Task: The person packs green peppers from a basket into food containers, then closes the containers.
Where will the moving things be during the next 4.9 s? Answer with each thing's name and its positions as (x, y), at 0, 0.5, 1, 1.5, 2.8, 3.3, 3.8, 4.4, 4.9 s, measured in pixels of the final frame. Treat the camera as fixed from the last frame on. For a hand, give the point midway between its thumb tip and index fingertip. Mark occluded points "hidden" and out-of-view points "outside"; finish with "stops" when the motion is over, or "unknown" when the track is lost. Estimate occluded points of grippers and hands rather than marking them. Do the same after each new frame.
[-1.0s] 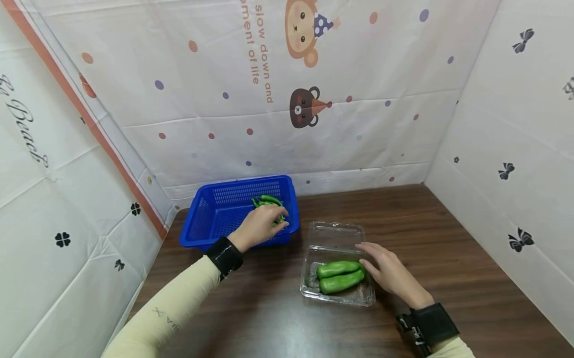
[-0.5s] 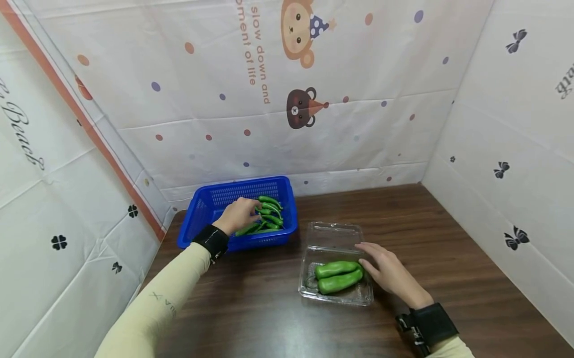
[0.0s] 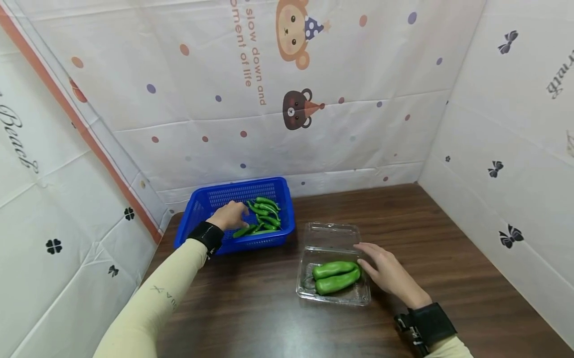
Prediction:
first pair of green peppers: (248, 230) (248, 230) (248, 230) (249, 229) (246, 228) (246, 225) (247, 219) (247, 215) (247, 213)
left hand: (249, 222) (242, 228) (242, 232) (235, 232) (233, 236) (234, 233) (238, 224) (239, 221) (237, 218)
right hand: (360, 256) (359, 257) (343, 251) (304, 233) (289, 239) stops

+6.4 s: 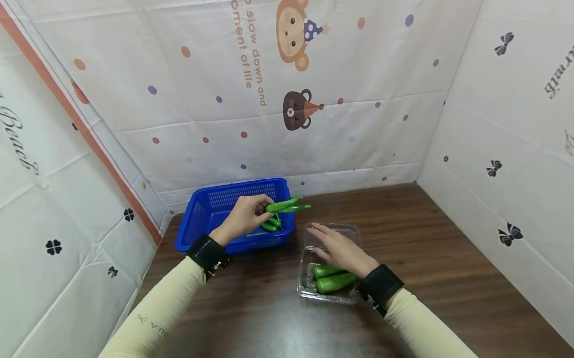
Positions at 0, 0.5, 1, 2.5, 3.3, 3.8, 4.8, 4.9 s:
first pair of green peppers: (284, 206) (289, 211) (295, 217) (313, 237) (325, 250) (328, 252) (328, 259) (327, 259)
left hand: (274, 213) (278, 218) (285, 224) (303, 245) (314, 256) (318, 255) (318, 265) (320, 264)
right hand: (312, 242) (324, 243) (332, 243) (355, 251) stops

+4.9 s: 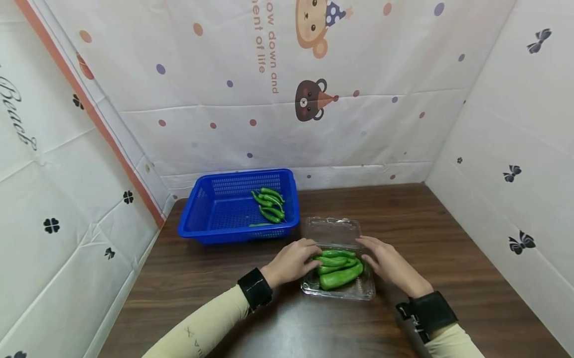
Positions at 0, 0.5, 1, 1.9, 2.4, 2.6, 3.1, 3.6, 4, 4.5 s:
left hand: (325, 263) (326, 265) (325, 267) (303, 219) (283, 206) (281, 204) (274, 198) (276, 195) (274, 193) (271, 198)
right hand: (363, 250) (364, 253) (363, 254) (354, 250) (343, 246) (333, 239) (303, 223) (296, 220) stops

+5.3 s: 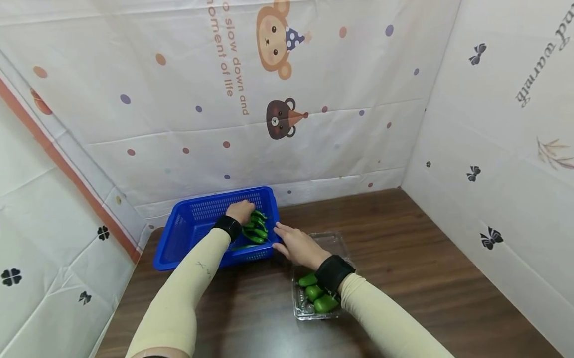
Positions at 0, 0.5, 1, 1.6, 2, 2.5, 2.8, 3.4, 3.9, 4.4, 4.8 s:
second pair of green peppers: (258, 215) (258, 216) (258, 218) (258, 219) (255, 219) (257, 213) (258, 211) (265, 212) (273, 221) (279, 234) (289, 243)
left hand: (250, 220) (252, 219) (255, 218) (253, 220) (248, 219) (251, 215) (251, 214) (259, 215) (267, 225) (278, 236) (287, 244)
right hand: (273, 239) (274, 239) (274, 240) (275, 240) (274, 239) (276, 240) (276, 239) (279, 239) (297, 240) (312, 246) (322, 250)

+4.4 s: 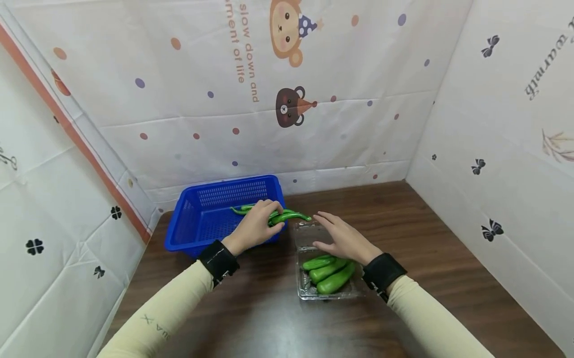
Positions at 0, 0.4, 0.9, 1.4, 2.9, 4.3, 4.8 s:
second pair of green peppers: (288, 216) (297, 224) (307, 234) (321, 247) (334, 278) stops
left hand: (284, 221) (293, 229) (305, 240) (319, 252) (331, 283) (334, 286) (334, 288)
right hand: (316, 232) (326, 236) (338, 242) (345, 243) (339, 245) (344, 246) (345, 247)

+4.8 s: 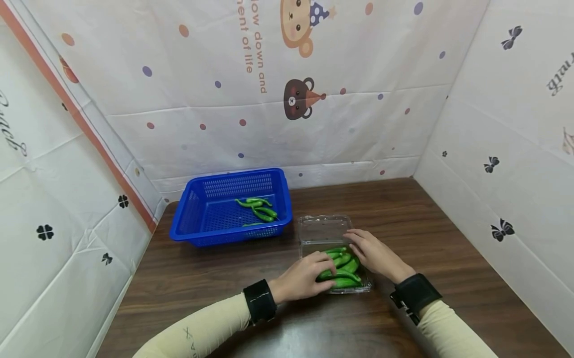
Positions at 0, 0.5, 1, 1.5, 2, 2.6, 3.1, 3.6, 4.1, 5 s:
left hand: (339, 284) (338, 285) (336, 280) (316, 252) (292, 219) (268, 196) (256, 189) (258, 188) (255, 192) (258, 200)
right hand: (350, 244) (351, 245) (351, 245) (344, 240) (326, 232) (296, 230) (288, 234) stops

